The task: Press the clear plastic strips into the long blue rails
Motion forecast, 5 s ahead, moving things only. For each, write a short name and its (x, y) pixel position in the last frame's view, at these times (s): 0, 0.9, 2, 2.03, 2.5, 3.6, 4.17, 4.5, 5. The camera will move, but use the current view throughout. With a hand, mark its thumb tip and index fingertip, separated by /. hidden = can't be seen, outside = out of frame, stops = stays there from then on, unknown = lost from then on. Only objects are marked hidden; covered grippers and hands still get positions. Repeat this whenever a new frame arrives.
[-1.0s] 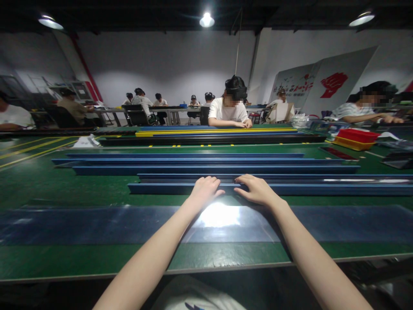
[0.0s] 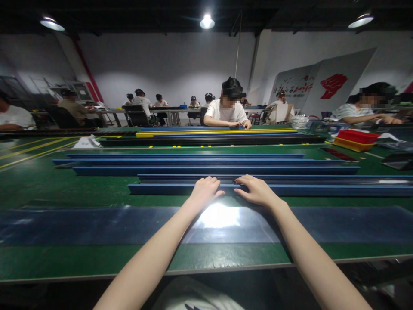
right hand: (236, 190)/(234, 184) (236, 188)/(234, 185) (235, 188)/(238, 189) (235, 188)/(238, 189) (235, 188)/(240, 191) (235, 188)/(241, 191) (235, 188)/(237, 189) (235, 188)/(235, 186) (235, 188)/(235, 185)

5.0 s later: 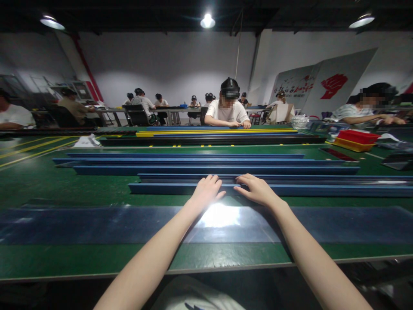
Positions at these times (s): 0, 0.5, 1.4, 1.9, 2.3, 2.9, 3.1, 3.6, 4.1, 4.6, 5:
long blue rail: (276, 187) (276, 187) (276, 187) (276, 187) (276, 187) (274, 187) (275, 187) (283, 187) (285, 188) (285, 188) (291, 189)
left hand: (225, 193)/(219, 187) (225, 193)/(219, 188) (224, 192)/(219, 187) (221, 189)/(215, 184) (219, 191)/(211, 185) stops
right hand: (236, 188)/(235, 185) (235, 188)/(235, 185) (235, 188)/(238, 188) (234, 188)/(238, 189) (234, 188)/(238, 189) (233, 187)/(239, 189) (235, 187)/(240, 190) (244, 187)/(251, 191) (235, 190)/(239, 190) (234, 188)/(240, 191) (243, 188)/(250, 191)

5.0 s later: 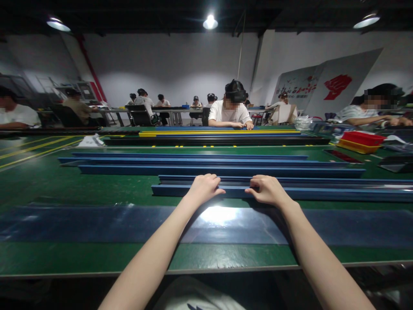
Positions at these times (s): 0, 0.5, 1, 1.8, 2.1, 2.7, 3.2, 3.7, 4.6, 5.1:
long blue rail: (294, 190) (294, 190) (295, 190) (300, 191) (300, 191) (301, 190) (297, 188) (288, 188) (274, 190) (271, 190)
left hand: (224, 193)/(216, 187) (224, 192)/(217, 187) (224, 192)/(217, 187) (223, 195)/(217, 191) (223, 195)/(216, 191) (223, 191)/(215, 190) (218, 191)/(214, 188) (204, 193)/(203, 187) (187, 191)/(181, 188) (191, 192)/(185, 190)
right hand: (246, 189)/(253, 192) (242, 191)/(249, 192) (237, 191)/(243, 191) (246, 191)/(252, 191) (245, 191)/(252, 191) (234, 191)/(239, 192) (233, 190)/(239, 193) (225, 190)/(233, 193) (210, 190)/(215, 191) (208, 190)/(213, 192)

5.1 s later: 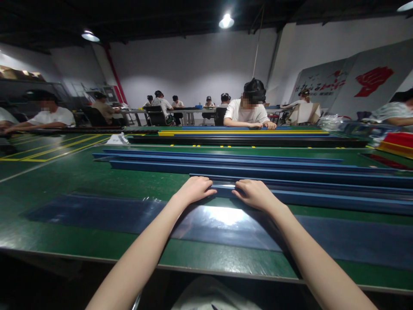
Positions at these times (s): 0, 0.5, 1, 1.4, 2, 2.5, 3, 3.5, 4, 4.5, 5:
long blue rail: (310, 195) (309, 196) (306, 196) (306, 196) (305, 196) (305, 197) (311, 195) (324, 196) (327, 196) (311, 197) (306, 195)
left hand: (216, 192)/(208, 189) (215, 192)/(209, 189) (213, 187)/(203, 185) (209, 192)/(200, 185) (205, 191)/(194, 187) (210, 190)/(198, 188) (220, 193)/(213, 191) (233, 195)/(228, 192) (254, 194)/(249, 191) (232, 194)/(228, 191) (219, 192)/(216, 190)
right hand: (234, 191)/(239, 193) (234, 191)/(238, 193) (234, 191)/(238, 194) (234, 191)/(237, 194) (233, 191)/(238, 194) (233, 191)/(237, 194) (234, 192)/(237, 193) (257, 195)/(260, 194) (271, 194)/(271, 195) (254, 195)/(257, 194) (265, 194)/(269, 196)

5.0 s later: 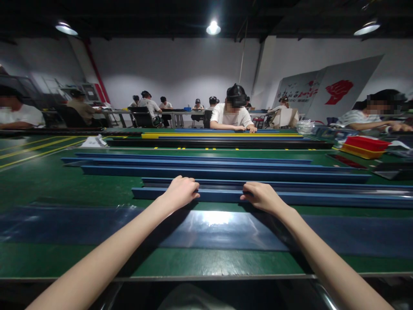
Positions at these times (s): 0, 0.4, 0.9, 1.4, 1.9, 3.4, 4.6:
long blue rail: (275, 195) (265, 193) (260, 191) (256, 191) (245, 191) (225, 187) (223, 177)
left hand: (197, 195)/(194, 194) (214, 194)/(212, 190) (208, 194)/(207, 191) (219, 196)/(218, 189) (212, 193)/(212, 190) (199, 174)/(198, 169) (194, 161)/(192, 162)
right hand: (241, 195)/(245, 197) (225, 193)/(227, 192) (246, 194)/(248, 193) (247, 191)/(248, 193) (239, 193)/(241, 193) (239, 175)/(240, 168) (229, 163)/(234, 165)

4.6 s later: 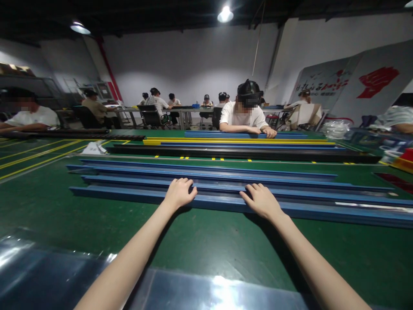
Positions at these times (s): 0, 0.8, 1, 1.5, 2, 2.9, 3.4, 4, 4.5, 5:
long blue rail: (232, 201) (232, 197) (230, 198) (224, 199) (222, 203) stops
long blue rail: (205, 176) (205, 176) (205, 176) (205, 176) (210, 174) (209, 165) (195, 176) (179, 216) (175, 216) (174, 221)
left hand: (195, 187)/(193, 187) (196, 182)/(192, 184) (197, 182)/(192, 185) (203, 177)/(200, 175) (211, 175)/(211, 162) (208, 170)/(208, 153) (210, 188)/(209, 163) (199, 246)/(198, 213) (193, 251)/(189, 219) (212, 244)/(202, 224)
right hand: (241, 192)/(247, 193) (239, 190)/(243, 186) (240, 190)/(244, 187) (246, 183)/(247, 184) (239, 174)/(238, 167) (239, 168)/(243, 153) (256, 190)/(260, 168) (250, 246)/(255, 213) (241, 254)/(247, 220) (250, 256)/(252, 224)

